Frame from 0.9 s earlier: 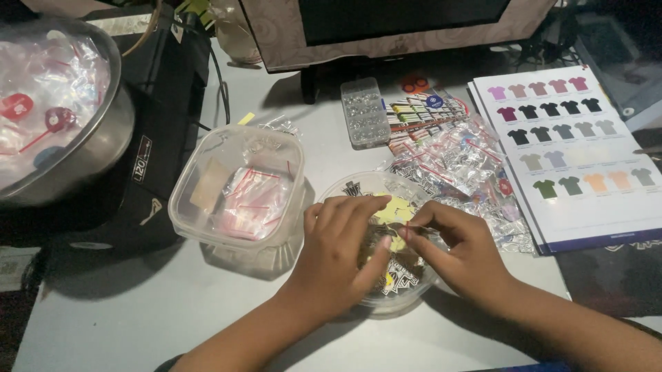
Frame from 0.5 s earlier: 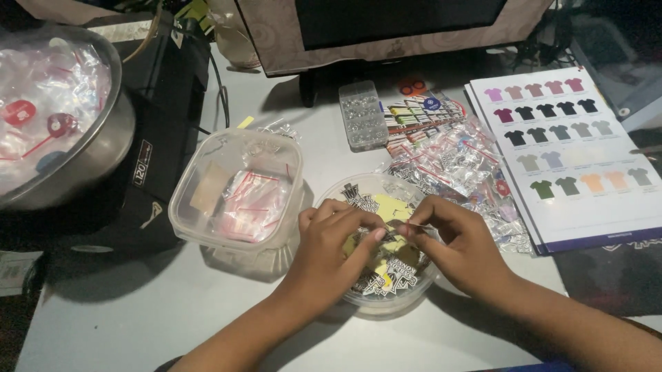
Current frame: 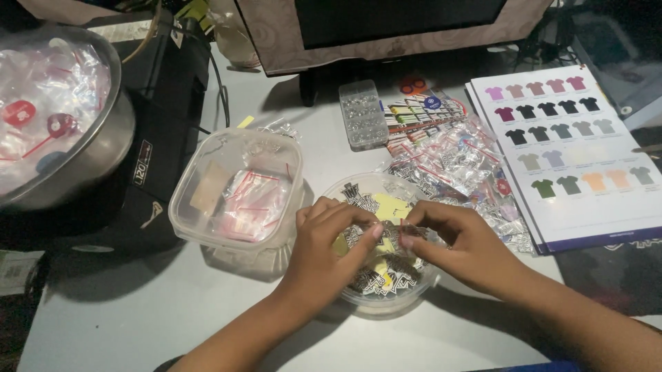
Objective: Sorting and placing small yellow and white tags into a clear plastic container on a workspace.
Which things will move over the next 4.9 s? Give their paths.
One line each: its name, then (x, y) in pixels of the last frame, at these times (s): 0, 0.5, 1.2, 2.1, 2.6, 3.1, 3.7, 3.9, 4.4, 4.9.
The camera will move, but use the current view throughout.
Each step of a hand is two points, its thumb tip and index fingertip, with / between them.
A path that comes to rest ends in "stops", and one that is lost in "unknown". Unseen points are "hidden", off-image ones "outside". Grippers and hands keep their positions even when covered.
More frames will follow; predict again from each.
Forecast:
small clear zip bag: (386, 236) (388, 240) (392, 238) (390, 242) (391, 233) (390, 237) (391, 237) (389, 235) (399, 241) (376, 235)
left hand: (381, 232)/(375, 229) (385, 237)/(381, 234) (388, 240)/(382, 214) (386, 242)/(387, 230) (379, 234)/(381, 217) (382, 233)/(385, 214) (384, 236)/(385, 226) (380, 233)/(383, 223) (412, 248)/(404, 229) (385, 235)/(378, 205)
right hand: (401, 241)/(402, 241) (401, 243)/(402, 244) (402, 239)/(413, 242) (406, 239)/(407, 240) (411, 232)/(413, 233) (405, 240)/(414, 243) (408, 233)/(410, 234) (406, 235)/(404, 231) (399, 245)/(403, 223) (399, 285)/(420, 269)

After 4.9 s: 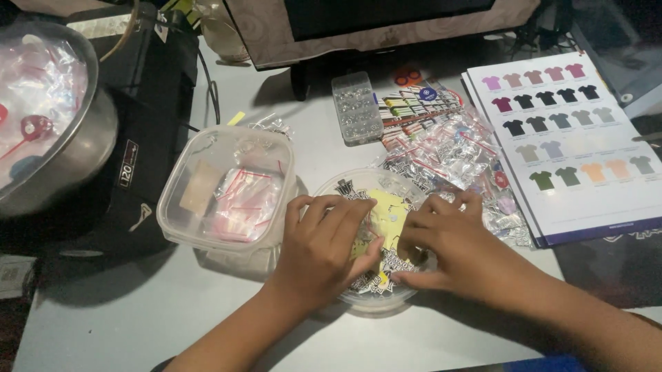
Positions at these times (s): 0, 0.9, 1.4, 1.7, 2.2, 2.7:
small clear zip bag: (368, 234) (379, 237) (382, 238) (384, 237) stops
black and white printed tag: hidden (402, 217) (397, 231) stops
left hand: (378, 234)/(370, 203) (385, 237)/(383, 210) (389, 236)/(387, 211) (390, 236)/(385, 209) stops
right hand: (394, 283)/(416, 266) (404, 224)/(409, 199) (404, 242)/(407, 220) (405, 238)/(404, 218) (401, 237)/(397, 222) (404, 225)/(397, 217)

